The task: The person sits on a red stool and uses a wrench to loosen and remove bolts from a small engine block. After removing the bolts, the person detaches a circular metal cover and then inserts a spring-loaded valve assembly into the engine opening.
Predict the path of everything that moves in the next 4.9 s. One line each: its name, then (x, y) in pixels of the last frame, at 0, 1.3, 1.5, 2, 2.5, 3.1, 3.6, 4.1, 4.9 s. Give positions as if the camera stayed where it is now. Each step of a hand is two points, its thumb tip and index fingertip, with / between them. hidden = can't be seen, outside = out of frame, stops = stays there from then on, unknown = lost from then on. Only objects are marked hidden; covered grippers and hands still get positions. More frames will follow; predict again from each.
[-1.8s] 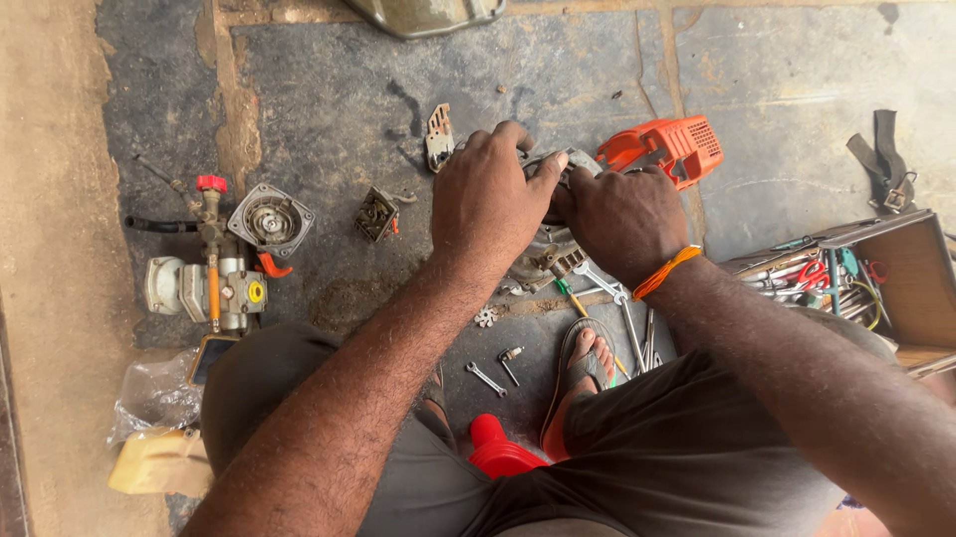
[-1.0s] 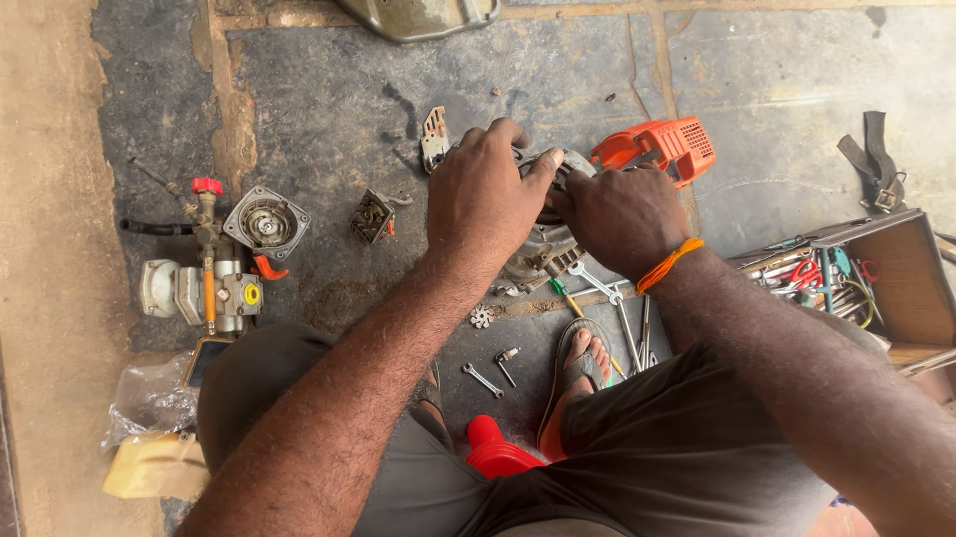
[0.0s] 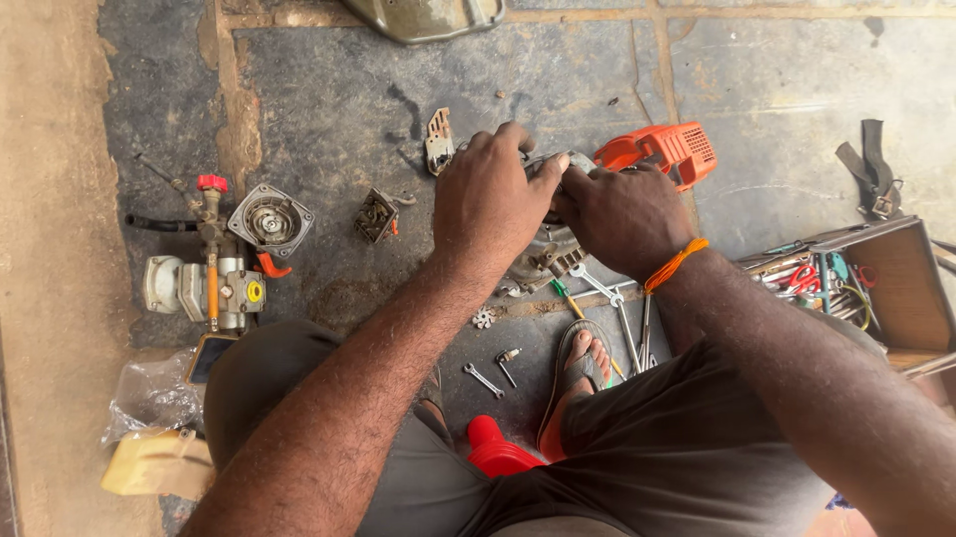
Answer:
right hand: (551, 207)/(574, 185) (571, 223)/(569, 197) (572, 220)/(577, 198) (559, 223)/(569, 198) (557, 224)/(576, 203) (554, 222)/(564, 203) (568, 223)/(559, 208) (553, 220)/(570, 197) (567, 221)/(565, 203)

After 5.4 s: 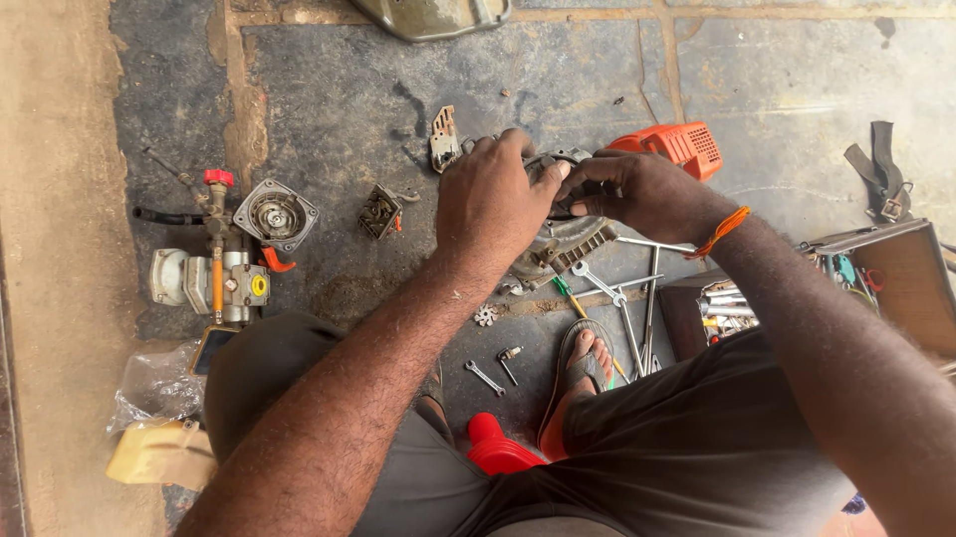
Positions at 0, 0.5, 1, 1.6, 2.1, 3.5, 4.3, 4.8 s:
left hand: (562, 173)/(522, 155) (556, 169)/(520, 154) (570, 173)/(528, 156) (566, 173)/(525, 152) (557, 160)/(513, 145) (556, 155)/(514, 140) (553, 152)/(508, 139) (555, 163)/(510, 148)
right hand: (571, 213)/(563, 195) (551, 213)/(582, 194) (568, 220)/(563, 202) (572, 208)/(591, 185) (558, 177)/(565, 148) (556, 179)/(568, 154) (560, 185)/(569, 153) (559, 187)/(557, 159)

